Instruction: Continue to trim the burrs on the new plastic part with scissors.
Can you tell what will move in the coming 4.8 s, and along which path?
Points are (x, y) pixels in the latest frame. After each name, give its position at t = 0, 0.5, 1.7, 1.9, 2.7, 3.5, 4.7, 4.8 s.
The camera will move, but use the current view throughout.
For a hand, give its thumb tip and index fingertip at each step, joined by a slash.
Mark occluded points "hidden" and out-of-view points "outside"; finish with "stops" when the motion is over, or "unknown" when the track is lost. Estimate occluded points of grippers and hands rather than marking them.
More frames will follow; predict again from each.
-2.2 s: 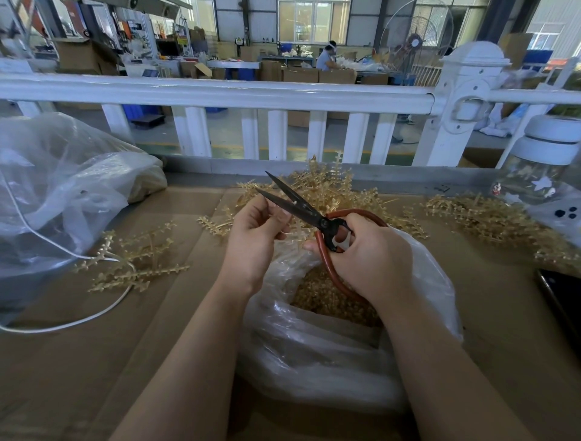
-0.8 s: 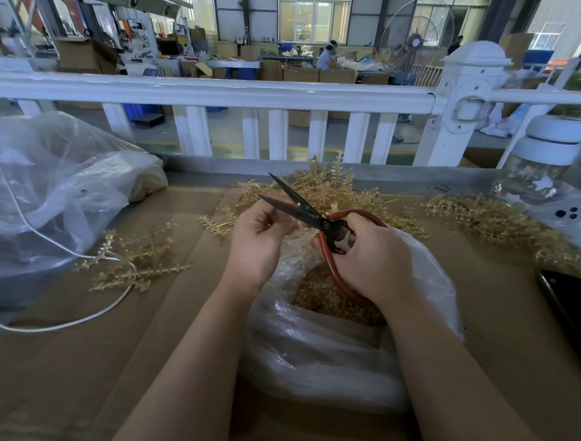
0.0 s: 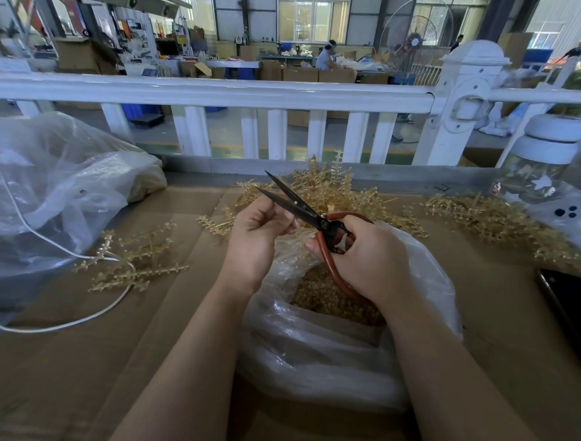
red-handled scissors: (323, 225) (322, 224) (356, 199) (369, 193) (350, 195) (336, 203) (318, 223) (318, 222)
golden plastic sprig: (294, 227) (294, 226) (307, 226) (323, 232) (315, 212) (280, 195) (266, 187) (266, 187)
left hand: (286, 216)/(297, 213) (281, 213)/(293, 211) (275, 199)/(285, 202) (323, 228)/(301, 210) (322, 236)/(316, 225) (296, 212)/(288, 204) (285, 206)/(281, 199) (284, 204)/(280, 198)
right hand: (307, 238)/(327, 239) (307, 239)/(328, 243) (328, 221)/(333, 214) (339, 216)/(341, 206) (322, 222)/(330, 222) (310, 229)/(329, 219) (296, 252)/(324, 240) (299, 252)/(325, 239)

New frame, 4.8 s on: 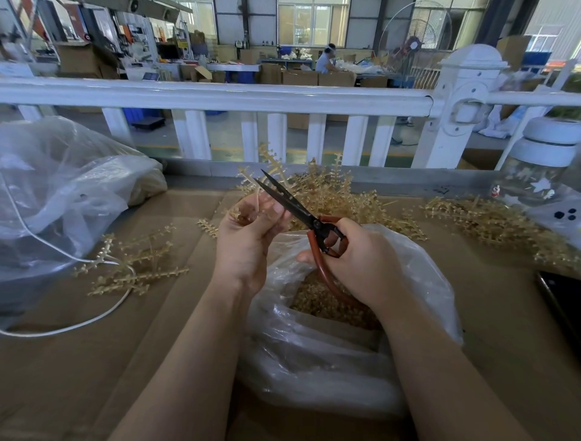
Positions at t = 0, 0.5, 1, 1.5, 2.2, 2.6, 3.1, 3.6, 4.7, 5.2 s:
red-handled scissors: (317, 225) (319, 223) (318, 225) (320, 222) (318, 224) (320, 219) (331, 209) (323, 217) (318, 224) (318, 223)
golden plastic sprig: (264, 191) (270, 194) (270, 196) (273, 199) (272, 199) (273, 200) (302, 214) (274, 202) (270, 204) (269, 204)
left hand: (283, 208)/(279, 202) (295, 215)/(290, 213) (282, 205)/(285, 208) (291, 210)/(292, 214) (290, 209)/(289, 216) (284, 208)/(286, 212) (315, 227)/(315, 223) (289, 208)/(289, 214) (282, 208)/(284, 212) (282, 207)/(280, 217)
right hand: (298, 257)/(323, 242) (299, 252)/(325, 238) (298, 253)/(324, 240) (300, 250)/(329, 233) (303, 251)/(331, 239) (299, 244)/(324, 239) (315, 230)/(323, 237) (300, 242)/(321, 230) (301, 245)/(333, 243) (302, 247)/(330, 244)

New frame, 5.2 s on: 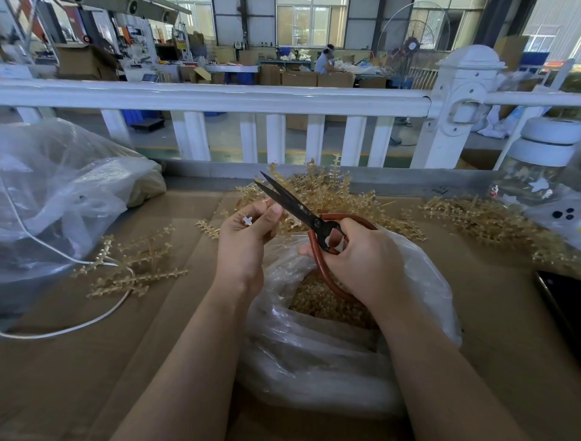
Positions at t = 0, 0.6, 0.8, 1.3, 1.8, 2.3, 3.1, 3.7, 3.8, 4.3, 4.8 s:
red-handled scissors: (318, 224) (335, 206) (337, 206) (323, 219) (317, 228) (319, 225) (320, 227) (326, 220) (324, 222) (320, 227) (319, 227)
golden plastic sprig: (269, 205) (306, 217) (303, 216) (279, 208) (275, 213) (276, 216) (278, 212) (276, 212) (276, 214) (283, 228) (286, 229)
left hand: (282, 208)/(279, 218) (305, 228)/(305, 221) (299, 222)/(298, 222) (281, 212)/(278, 214) (280, 223)/(285, 211) (285, 218)/(287, 217) (284, 220)/(281, 215) (278, 211)/(273, 214) (279, 212)/(274, 213) (285, 221)/(291, 214) (286, 217)/(291, 219)
right hand: (301, 248)/(329, 244) (315, 227)/(322, 237) (316, 227)/(322, 234) (299, 242)/(322, 232) (295, 249)/(329, 240) (297, 245)/(330, 239) (299, 245)/(329, 237) (306, 238)/(344, 239) (303, 239)/(342, 242) (299, 247)/(332, 239) (300, 245)/(332, 242)

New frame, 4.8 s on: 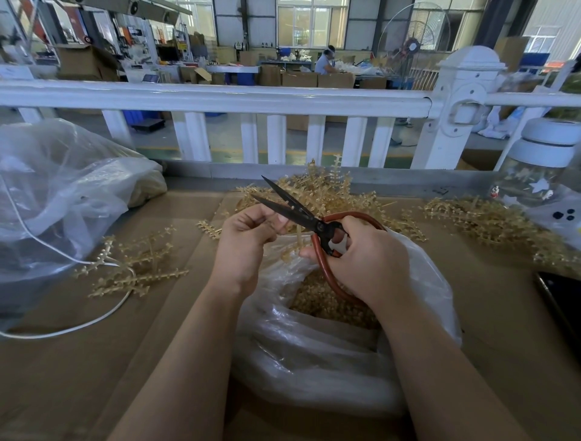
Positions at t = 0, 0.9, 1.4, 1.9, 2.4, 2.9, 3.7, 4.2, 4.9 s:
red-handled scissors: (320, 227) (321, 226) (320, 227) (347, 206) (347, 204) (338, 208) (321, 229) stops
golden plastic sprig: (287, 229) (290, 230) (288, 229) (286, 221) (306, 221) (308, 227) (277, 218) stops
left hand: (286, 217)/(292, 219) (290, 219)/(297, 211) (284, 216)/(293, 212) (273, 213)/(274, 217) (318, 233)/(301, 222) (312, 229)/(315, 233) (288, 215)/(291, 221) (287, 213)/(291, 217) (288, 212)/(291, 216)
right hand: (300, 245)/(332, 242) (302, 246)/(328, 238) (301, 243)/(331, 242) (321, 221)/(328, 235) (322, 231)/(322, 229) (315, 229)/(319, 234) (303, 246)/(320, 237) (302, 246)/(321, 239) (301, 246)/(326, 243)

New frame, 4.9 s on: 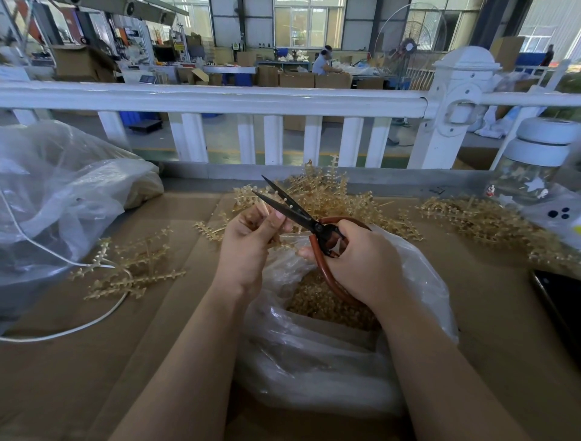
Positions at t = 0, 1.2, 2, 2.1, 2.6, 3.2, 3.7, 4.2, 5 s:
golden plastic sprig: (274, 218) (274, 217) (275, 219) (275, 219) (273, 219) (276, 224) (273, 227) (276, 229) (272, 232)
right hand: (297, 247)/(322, 244) (295, 249)/(316, 245) (300, 247)/(329, 251) (299, 247)/(329, 251) (299, 246)/(320, 237) (298, 249)/(322, 245) (297, 250)/(330, 254) (299, 248)/(321, 240) (298, 246)/(322, 246)

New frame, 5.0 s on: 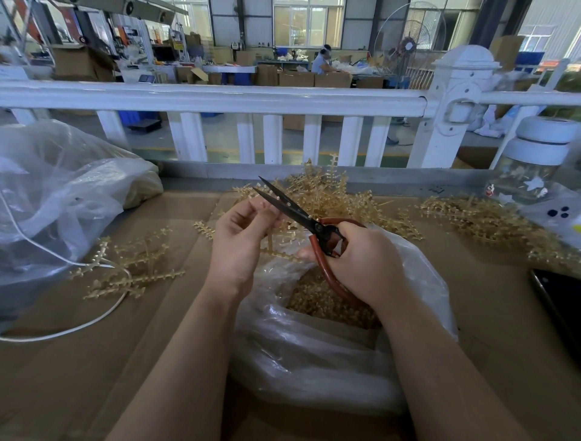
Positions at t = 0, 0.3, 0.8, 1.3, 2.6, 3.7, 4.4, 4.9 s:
golden plastic sprig: (271, 231) (276, 233) (277, 232) (277, 234) (279, 237) (281, 241) stops
left hand: (275, 209)/(282, 209) (286, 216)/(293, 215) (282, 217)/(286, 211) (285, 220)/(287, 220) (280, 209)/(292, 213) (282, 213)/(296, 221) (283, 215)/(299, 226) (283, 216)/(299, 226)

